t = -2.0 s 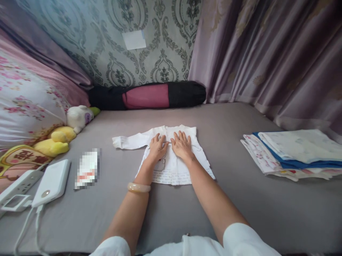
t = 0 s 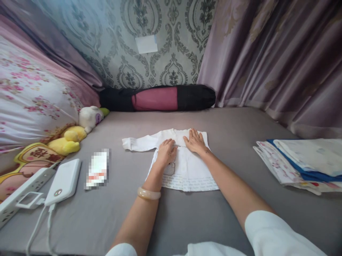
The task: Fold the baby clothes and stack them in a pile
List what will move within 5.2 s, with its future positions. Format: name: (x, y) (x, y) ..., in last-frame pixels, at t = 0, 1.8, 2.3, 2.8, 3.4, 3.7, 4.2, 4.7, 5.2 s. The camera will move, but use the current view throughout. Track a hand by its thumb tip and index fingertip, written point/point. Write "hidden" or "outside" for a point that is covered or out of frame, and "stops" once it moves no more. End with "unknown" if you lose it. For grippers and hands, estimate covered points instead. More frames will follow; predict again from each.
left hand: (175, 147)/(176, 141) (130, 145)/(121, 145) unknown
right hand: (185, 137)/(190, 130) (166, 138)/(169, 131) (157, 140)/(160, 133) (159, 139)/(161, 133) (161, 136)/(159, 131) (185, 136)/(181, 134) (194, 133)/(184, 136) (192, 140)/(190, 136) (199, 139)/(199, 133)

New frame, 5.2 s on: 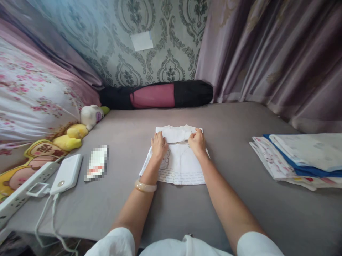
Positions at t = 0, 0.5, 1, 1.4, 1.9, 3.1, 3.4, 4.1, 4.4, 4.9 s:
left hand: (163, 139)/(163, 132) (178, 134)/(178, 130) (171, 132)/(166, 127) (166, 131)/(161, 127) (169, 132)/(164, 126) (177, 138)/(175, 131) (178, 139)/(178, 133) (171, 166)/(171, 154) (164, 176)/(167, 164) (145, 164)/(143, 158)
right hand: (194, 134)/(194, 129) (179, 142)/(179, 133) (179, 142)/(180, 134) (179, 142)/(180, 134) (180, 141)/(180, 134) (183, 138)/(185, 130) (181, 140)/(182, 133) (185, 171)/(182, 159) (194, 191)/(186, 177) (214, 165)/(212, 159)

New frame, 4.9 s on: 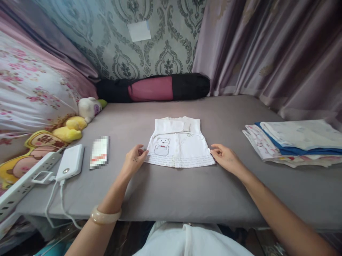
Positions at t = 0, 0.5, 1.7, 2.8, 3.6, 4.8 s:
white baby shirt with bear print: (178, 142) (179, 142) (178, 127) stops
left hand: (147, 151)/(145, 147) (153, 155)/(154, 149) (155, 122)/(158, 122) (161, 119)/(156, 117) (170, 125)/(166, 122) (171, 124)/(167, 120)
right hand: (211, 151)/(209, 146) (207, 158)/(203, 156) (197, 139)/(196, 126) (194, 126)/(195, 118) (201, 119)/(199, 119) (182, 124)/(184, 119)

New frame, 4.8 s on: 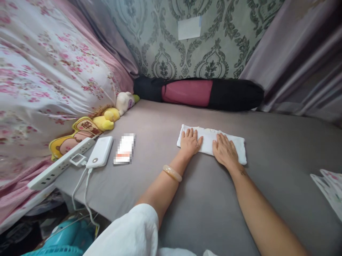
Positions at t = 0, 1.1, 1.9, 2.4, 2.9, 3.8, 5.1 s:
left hand: (202, 137)/(196, 130) (193, 134)/(188, 126) (202, 140)/(197, 132) (209, 142)/(207, 135) (188, 130)/(189, 126) (175, 131)/(176, 128) (173, 131)/(173, 128)
right hand: (215, 141)/(218, 135) (227, 140)/(234, 135) (217, 141)/(222, 136) (212, 142)/(213, 135) (207, 138)/(209, 132) (194, 137)/(199, 130) (183, 133)/(188, 128)

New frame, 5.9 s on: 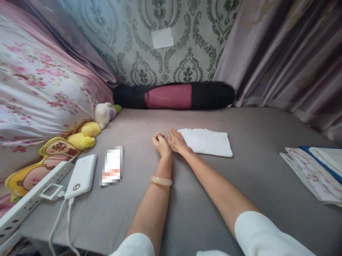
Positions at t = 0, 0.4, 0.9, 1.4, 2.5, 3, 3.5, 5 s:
left hand: (159, 136)/(160, 134) (180, 137)/(179, 130) (185, 140)/(185, 132) (189, 143)/(189, 137) (190, 143)/(188, 136) (190, 143)/(188, 136) (195, 141)/(192, 134) (180, 133)/(180, 131)
right hand: (169, 136)/(170, 130) (181, 143)/(180, 133) (191, 138)/(189, 130) (195, 137)/(193, 131) (208, 141)/(211, 134) (214, 139)/(218, 133) (210, 139)/(212, 133) (213, 133)/(212, 132)

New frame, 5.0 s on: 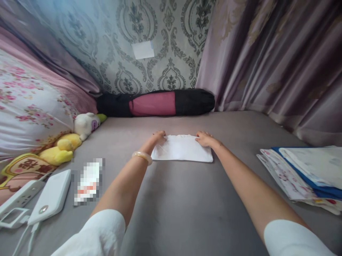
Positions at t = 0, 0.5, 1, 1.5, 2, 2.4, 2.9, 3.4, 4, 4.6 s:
white baby shirt with bear print: (182, 148) (181, 148) (182, 146) (187, 133) (187, 149) (187, 157) stops
left hand: (165, 139)/(165, 137) (164, 139)/(166, 137) (162, 136)/(166, 134) (162, 128)/(165, 125) (161, 148)/(165, 146) (160, 161)/(168, 160) (173, 158)/(173, 157) (185, 153)/(185, 145) (178, 151)/(175, 145) (166, 150)/(161, 144)
right hand: (196, 138)/(196, 137) (196, 139)/(195, 137) (200, 137)/(196, 134) (211, 128)/(206, 127) (213, 149)/(207, 149) (213, 165)/(206, 163) (201, 159)/(198, 160) (188, 155)/(185, 145) (194, 152)/(195, 144) (205, 151)/(210, 144)

